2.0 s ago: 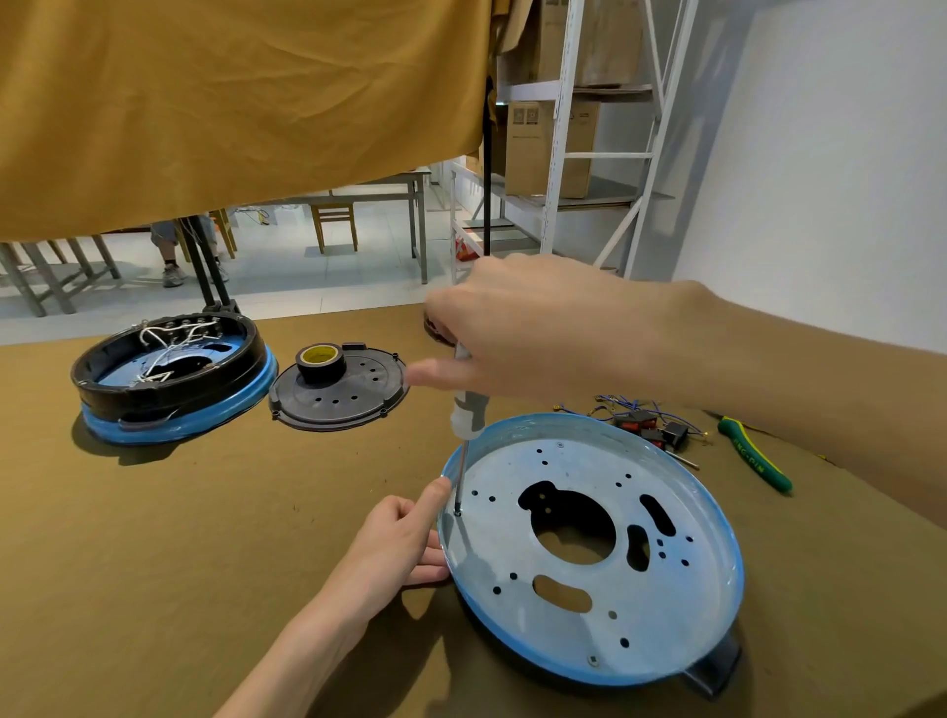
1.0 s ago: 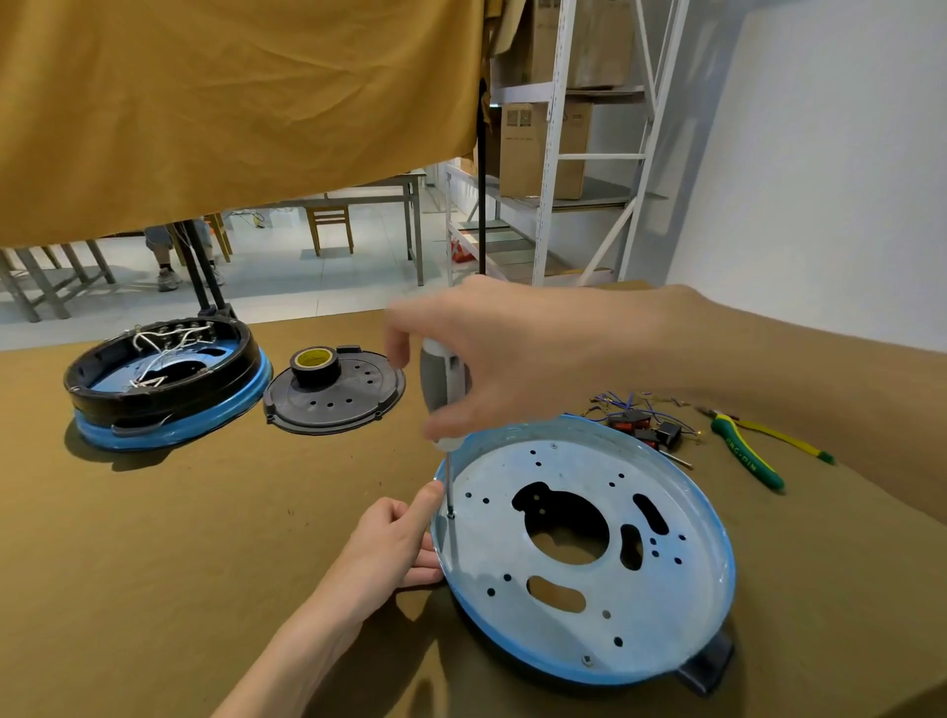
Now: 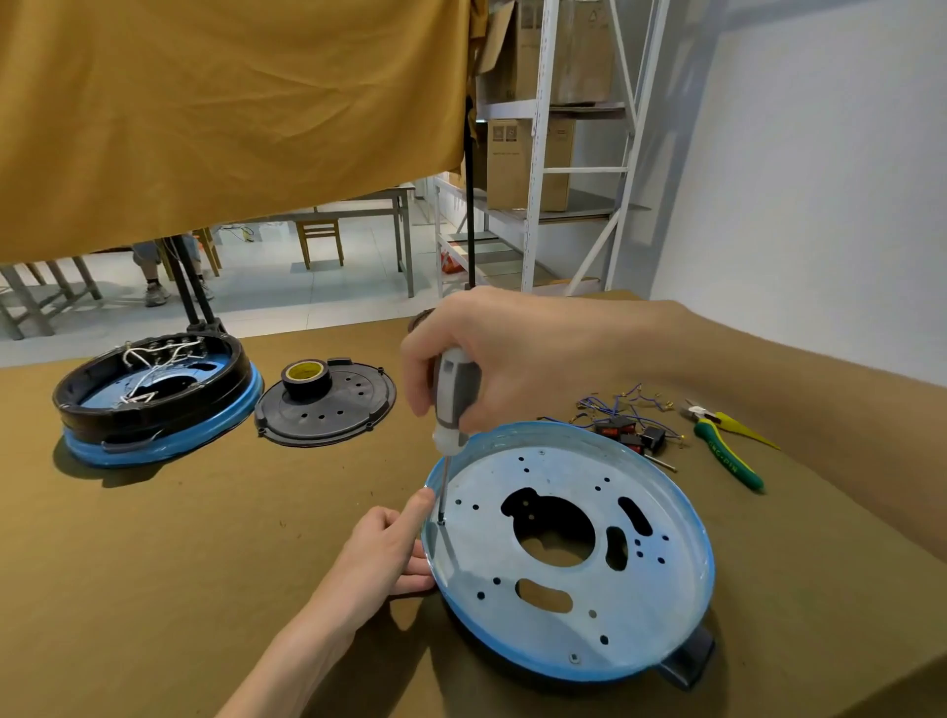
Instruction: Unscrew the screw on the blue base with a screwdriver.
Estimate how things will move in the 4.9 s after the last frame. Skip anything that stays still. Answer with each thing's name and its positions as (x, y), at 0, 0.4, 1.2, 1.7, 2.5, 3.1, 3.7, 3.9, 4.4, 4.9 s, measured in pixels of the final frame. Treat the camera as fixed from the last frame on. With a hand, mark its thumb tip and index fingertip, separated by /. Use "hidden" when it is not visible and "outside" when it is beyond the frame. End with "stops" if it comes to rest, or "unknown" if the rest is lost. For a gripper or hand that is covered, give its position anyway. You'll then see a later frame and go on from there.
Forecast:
blue round metal base with holes: (568, 551) (568, 549) (551, 547) (547, 546) (554, 559) (555, 560) (562, 555) (561, 556) (581, 537) (578, 578)
gray and white screwdriver: (450, 425) (462, 425) (609, 423) hidden hidden hidden hidden hidden hidden hidden
small silver nut: hidden hidden hidden hidden hidden hidden hidden hidden (435, 578) (428, 547)
small silver screw: (574, 657) (574, 657) (574, 657) (574, 657) (574, 657) (574, 657) (569, 657) (570, 661) (579, 666) (588, 672)
left hand: (427, 482)/(419, 519) (426, 481)/(417, 520) (437, 518)/(444, 525) (432, 487)/(417, 517) (417, 477)/(419, 515) (416, 474)/(416, 514) (408, 491)/(429, 535) (423, 526)/(444, 541) (425, 559)/(442, 490) (434, 561)/(435, 527)
right hand: (451, 425)/(423, 403) (449, 422)/(429, 407) (638, 418)/(627, 427) (637, 413)/(618, 407) (433, 511)/(426, 519) (425, 509)/(435, 520) (427, 509)/(434, 512) (431, 520)/(439, 522) (451, 472)/(453, 476) (443, 529)/(452, 527)

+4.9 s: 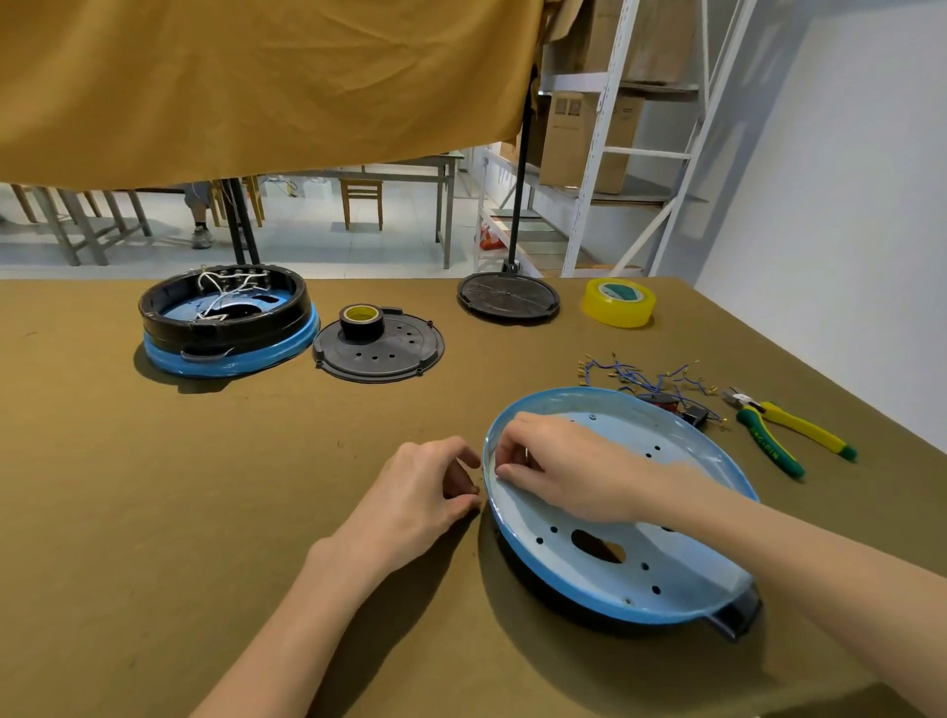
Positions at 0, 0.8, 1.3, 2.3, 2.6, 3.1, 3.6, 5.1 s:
blue round metal base with holes: (618, 526) (613, 515) (613, 515) (541, 471) (540, 471) (533, 470) (544, 470) (556, 473)
gray and white screwdriver: hidden hidden hidden (651, 443) (663, 358) (591, 365) (569, 367) (456, 361)
small silver screw: hidden (510, 438) (543, 424) hidden hidden hidden hidden hidden
small silver nut: (483, 476) (484, 414) hidden hidden hidden hidden hidden hidden
small silver screw: (627, 601) (622, 605) (622, 605) (568, 557) (571, 556) (503, 534) (468, 480) (492, 437)
left hand: (480, 494)/(484, 464) (481, 405)/(474, 400) (512, 439)/(496, 397) (437, 453)/(459, 411) (432, 440)/(454, 421) (443, 395)/(441, 399) (448, 396)/(457, 394) (432, 415)/(445, 458)
right hand: (495, 464)/(503, 464) (502, 424)/(498, 431) (541, 405)/(535, 411) (628, 449)/(637, 434) (669, 349)/(688, 345) (609, 310)/(603, 341) (579, 299)/(580, 328) (445, 314)/(443, 304)

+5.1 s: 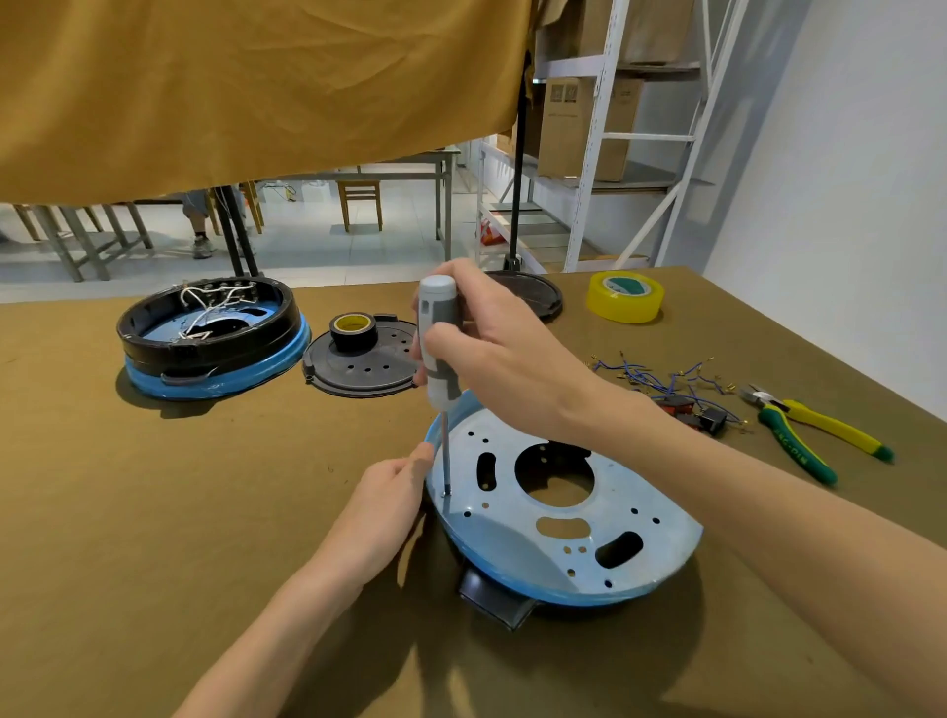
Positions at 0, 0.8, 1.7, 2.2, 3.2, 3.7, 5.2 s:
blue round metal base with holes: (562, 496) (579, 504) (594, 489) (602, 494) (611, 495) stops
gray and white screwdriver: (442, 382) (469, 377) (496, 373) (496, 376) (514, 362) (522, 360) (528, 358)
left hand: (425, 434)/(441, 481) (444, 466)/(441, 500) (489, 459)/(481, 491) (481, 453)/(478, 493) (487, 443)/(479, 477) (495, 444)/(498, 475) (494, 445)/(497, 471)
right hand: (426, 331)/(426, 318) (417, 327)/(473, 326) (458, 313)/(491, 297) (454, 323)/(494, 288) (484, 318)/(495, 296) (496, 297)/(499, 279) (483, 287)/(518, 279)

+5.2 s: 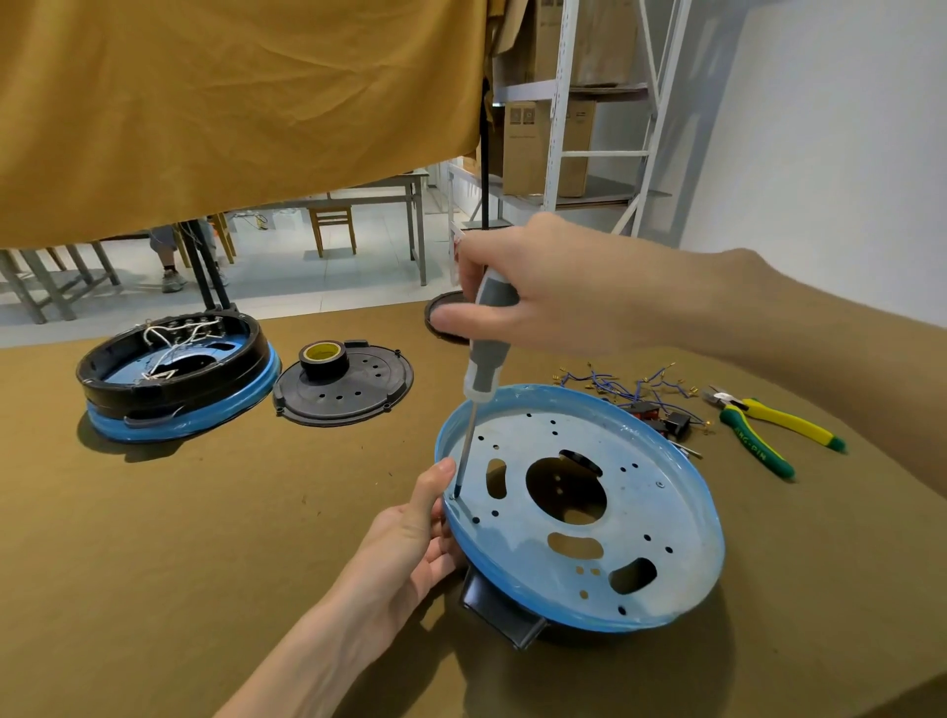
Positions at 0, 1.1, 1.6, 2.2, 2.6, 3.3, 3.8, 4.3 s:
gray and white screwdriver: (481, 380) (465, 393) (471, 392) (460, 395) (473, 397) stops
left hand: (459, 466)/(468, 491) (452, 474)/(452, 505) (453, 473)/(453, 504) (452, 473)/(452, 505) (451, 473)/(456, 510) (453, 476)/(452, 507) (452, 477)/(455, 511) (452, 474)/(457, 513)
right hand: (431, 316)/(468, 304) (439, 365)/(432, 317) (418, 338)/(452, 318) (425, 365)/(436, 320) (426, 356)/(457, 327) (464, 379)/(442, 340) (410, 364)/(456, 335) (416, 361)/(449, 328)

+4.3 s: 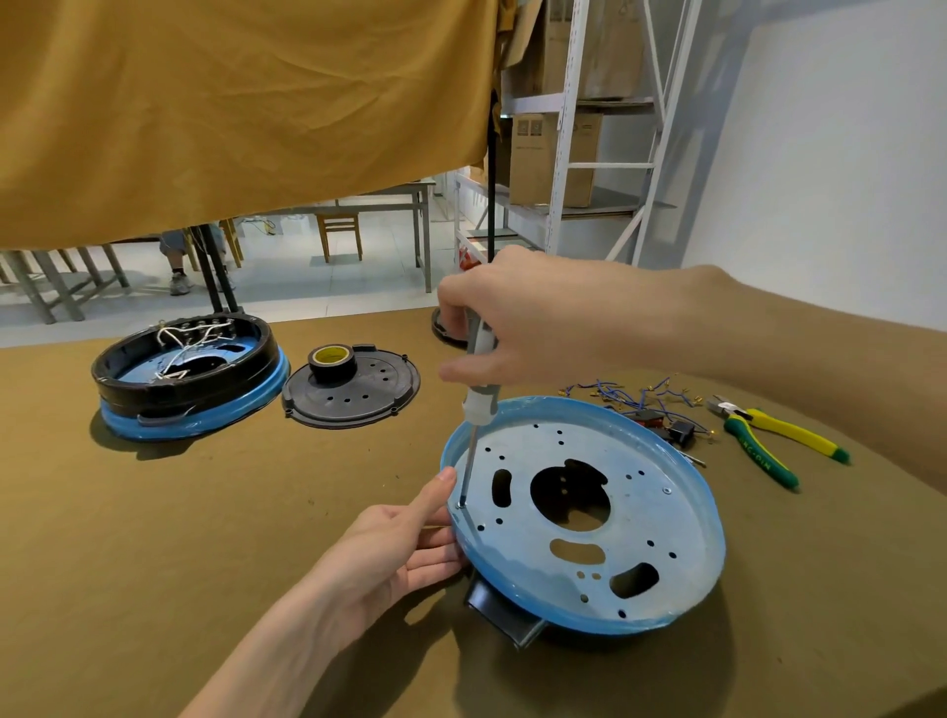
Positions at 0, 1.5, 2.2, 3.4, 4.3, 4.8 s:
gray and white screwdriver: (481, 400) (479, 382) (487, 377) (489, 374) (484, 376) (479, 386)
left hand: (460, 476)/(464, 516) (474, 488)/(465, 490) (470, 476)/(467, 487) (469, 476)/(474, 488) (470, 476)/(472, 491) (470, 477)/(466, 490)
right hand: (429, 364)/(461, 332) (475, 366)/(428, 326) (437, 322)/(475, 304) (443, 327)/(470, 291) (448, 328)/(470, 312) (466, 387)/(450, 321)

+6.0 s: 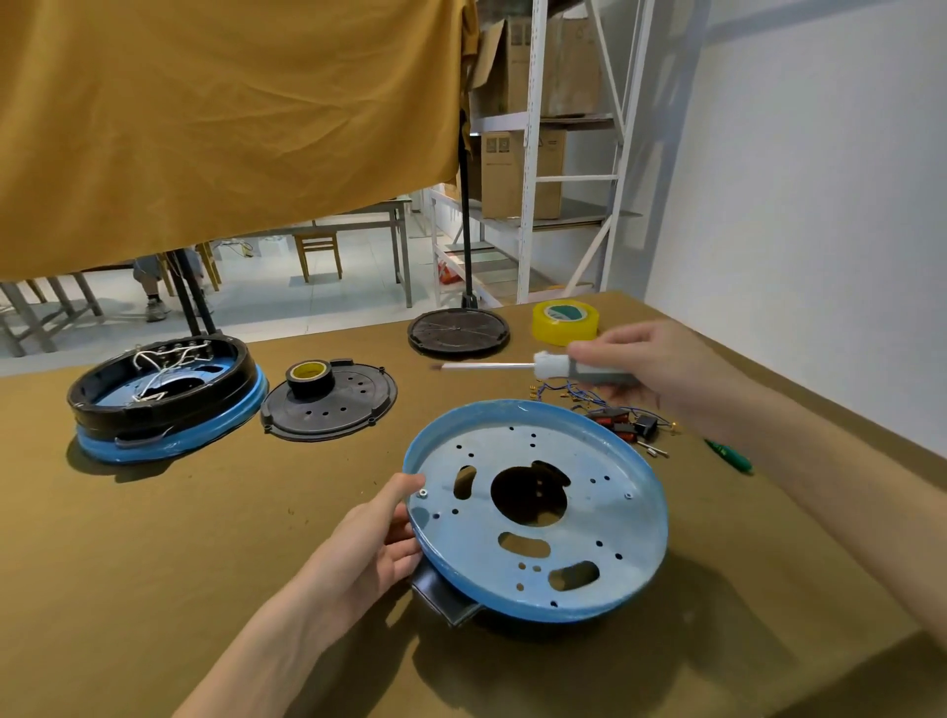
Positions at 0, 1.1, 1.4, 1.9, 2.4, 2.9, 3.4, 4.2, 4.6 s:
blue round metal base with holes: (536, 509) (514, 520) (518, 536) (521, 532) (521, 531) (522, 530) (521, 529) (511, 508) (499, 505)
gray and white screwdriver: (550, 366) hidden hidden hidden hidden hidden hidden (635, 476) (635, 476)
small silver screw: (423, 493) (402, 500) hidden hidden hidden (401, 489) (400, 488) hidden hidden
left hand: (434, 483)/(436, 507) (413, 493)/(404, 506) (411, 476)/(415, 509) (406, 470)/(415, 506) (406, 470)/(414, 506) (407, 469)/(414, 504) (405, 467)/(415, 505) (413, 491)/(408, 498) (400, 478)/(406, 494)
right hand: (569, 350)/(567, 363) (462, 449)/(468, 452) (394, 497)/(408, 487) (391, 488)/(399, 485) (398, 485)/(402, 487) (396, 487)/(398, 482) (397, 489)/(400, 486) (616, 399)/(612, 398) (634, 414)/(624, 414)

